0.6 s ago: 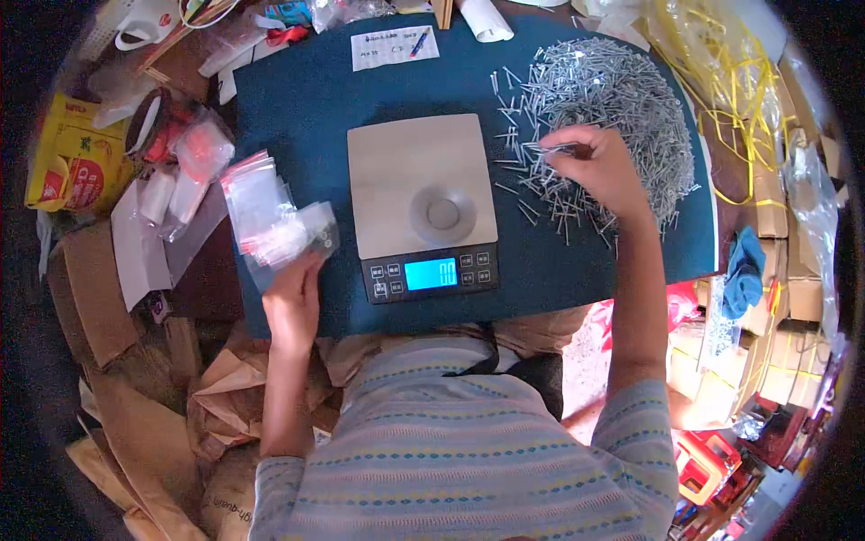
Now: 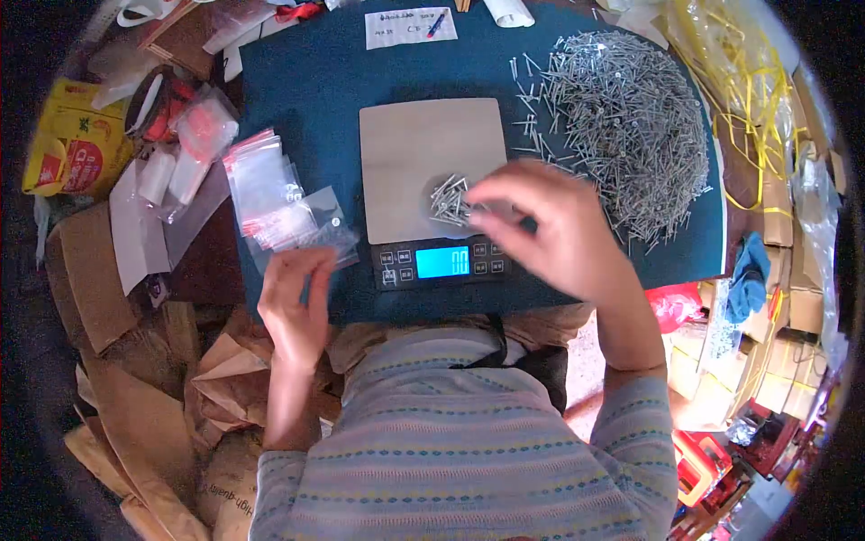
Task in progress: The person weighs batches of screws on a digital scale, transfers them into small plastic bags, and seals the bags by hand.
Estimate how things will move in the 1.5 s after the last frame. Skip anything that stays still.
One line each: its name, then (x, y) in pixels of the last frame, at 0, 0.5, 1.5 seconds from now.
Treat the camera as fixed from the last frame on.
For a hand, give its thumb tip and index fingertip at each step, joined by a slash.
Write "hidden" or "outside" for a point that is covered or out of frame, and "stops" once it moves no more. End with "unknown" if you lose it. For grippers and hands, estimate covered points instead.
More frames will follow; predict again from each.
small clear zip bag: (311, 248) (463, 385) (461, 358)
left hand: (320, 265)/(323, 252) (457, 392)/(450, 389) (451, 390)/(459, 369)
right hand: (481, 227)/(473, 197) (468, 383)/(480, 373) (489, 372)/(479, 362)

